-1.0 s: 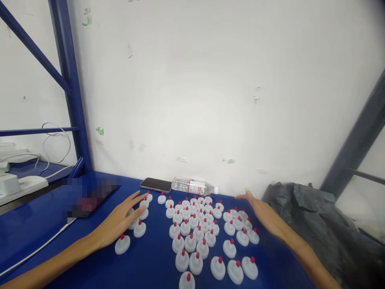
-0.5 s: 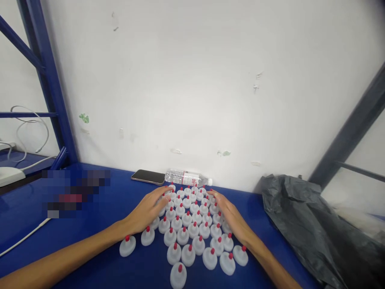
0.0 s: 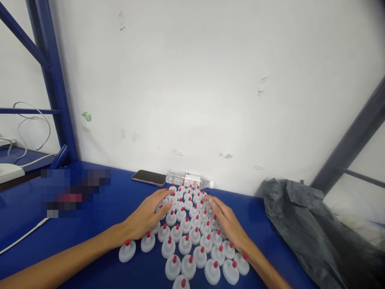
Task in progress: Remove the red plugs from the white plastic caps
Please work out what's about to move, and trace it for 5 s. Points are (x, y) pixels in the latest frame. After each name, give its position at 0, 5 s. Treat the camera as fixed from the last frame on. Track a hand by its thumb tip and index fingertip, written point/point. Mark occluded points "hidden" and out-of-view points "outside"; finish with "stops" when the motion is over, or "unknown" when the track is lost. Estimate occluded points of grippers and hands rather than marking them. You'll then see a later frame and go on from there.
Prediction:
left hand: (172, 203)/(175, 191) (161, 199)/(164, 202)
right hand: (212, 201)/(203, 198) (222, 206)/(215, 207)

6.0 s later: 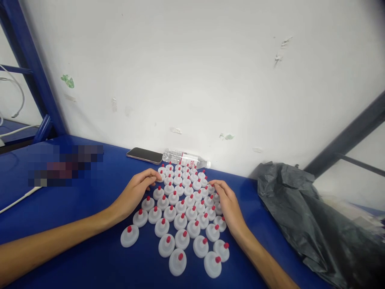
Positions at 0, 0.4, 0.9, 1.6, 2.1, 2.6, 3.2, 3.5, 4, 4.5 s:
left hand: (156, 177)/(160, 181) (152, 178)/(161, 182) (167, 199)/(176, 198) (168, 199)/(180, 194) (166, 184)/(171, 172) (166, 185)/(171, 174) (167, 187)/(173, 175) (169, 190)/(175, 177) (158, 173)/(165, 163) (162, 174)/(169, 166)
right hand: (218, 184)/(210, 185) (227, 181)/(213, 180) (221, 182)/(206, 181) (222, 182)/(207, 178) (219, 181)/(206, 174) (217, 181)/(205, 175) (215, 181)/(203, 176) (213, 183)/(201, 176) (228, 177)/(210, 172) (218, 178)/(206, 171)

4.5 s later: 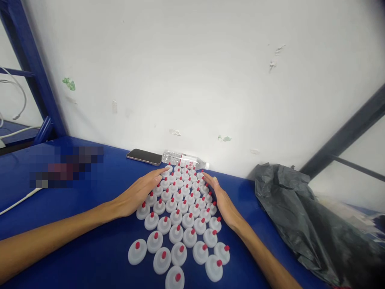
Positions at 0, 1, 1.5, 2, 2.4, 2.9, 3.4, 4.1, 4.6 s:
bunch of white plastic caps with red plugs: (182, 214) (184, 197) (185, 199) (189, 201) (187, 195) (185, 192) (182, 193) stops
white plastic cap: hidden hidden (177, 221) (177, 219) (174, 215) (181, 219) (182, 221) (182, 229) (193, 224)
left hand: (161, 175)/(168, 167) (173, 226)/(185, 208) (171, 229)/(180, 222) (171, 226)/(177, 220) (169, 217)/(174, 215) (170, 218)/(178, 216) (170, 219)/(178, 216) (168, 214)/(159, 227) (135, 174)/(139, 175)
right hand: (215, 178)/(204, 172) (166, 255)/(160, 236) unknown

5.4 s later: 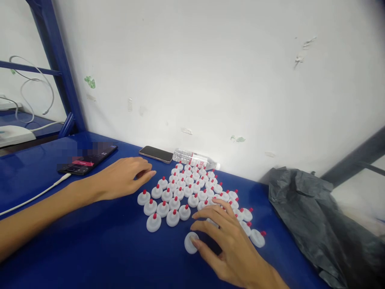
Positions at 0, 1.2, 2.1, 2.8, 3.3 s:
white plastic cap: (185, 213) (190, 240) (220, 212) (212, 219) (205, 223)
left hand: (154, 175)/(143, 182) (174, 241)/(181, 233) unknown
right hand: (199, 237)/(192, 234) (184, 250)/(183, 228) (219, 214)/(217, 205) (212, 219)/(208, 216) (211, 219)/(207, 220)

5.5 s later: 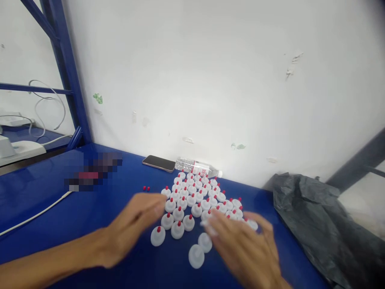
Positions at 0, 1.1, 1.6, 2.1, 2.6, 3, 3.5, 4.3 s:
white plastic cap: hidden (201, 222) (200, 225) (199, 233) stops
white plastic cap: (158, 236) (158, 236) (158, 236) (158, 236) (158, 236) (157, 236) (186, 242) (190, 247)
small red plug: (159, 230) (159, 230) (159, 230) (159, 230) (159, 230) (158, 228) (176, 241) hidden
left hand: (160, 206)/(153, 226) (131, 180)/(136, 183) unknown

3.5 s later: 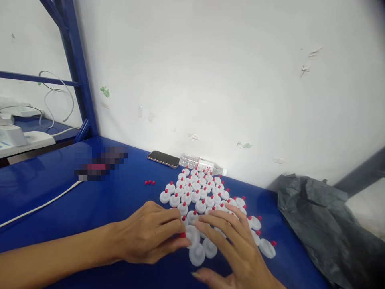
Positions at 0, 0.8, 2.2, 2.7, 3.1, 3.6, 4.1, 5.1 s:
white plastic cap: (192, 237) (196, 242) (196, 229) (194, 233) (194, 235) (192, 237) stops
white plastic cap: (182, 225) (182, 225) (182, 225) (182, 225) (182, 225) (182, 225) (182, 225) (195, 244)
small red plug: (182, 235) hidden hidden hidden (143, 180) (143, 183) stops
left hand: (184, 243)/(184, 238) (184, 242)/(177, 249) (143, 169)/(143, 174) (134, 176)/(138, 181) (138, 178)/(142, 181) (139, 181)/(143, 182) (154, 168)/(159, 169) (186, 246)/(185, 232)
right hand: (196, 267)/(197, 225) (195, 245)/(193, 234) (211, 231)/(200, 226) (206, 231)/(199, 228) (204, 231)/(199, 230) (208, 230)/(200, 224) (199, 242)/(189, 219) (201, 250)/(192, 247)

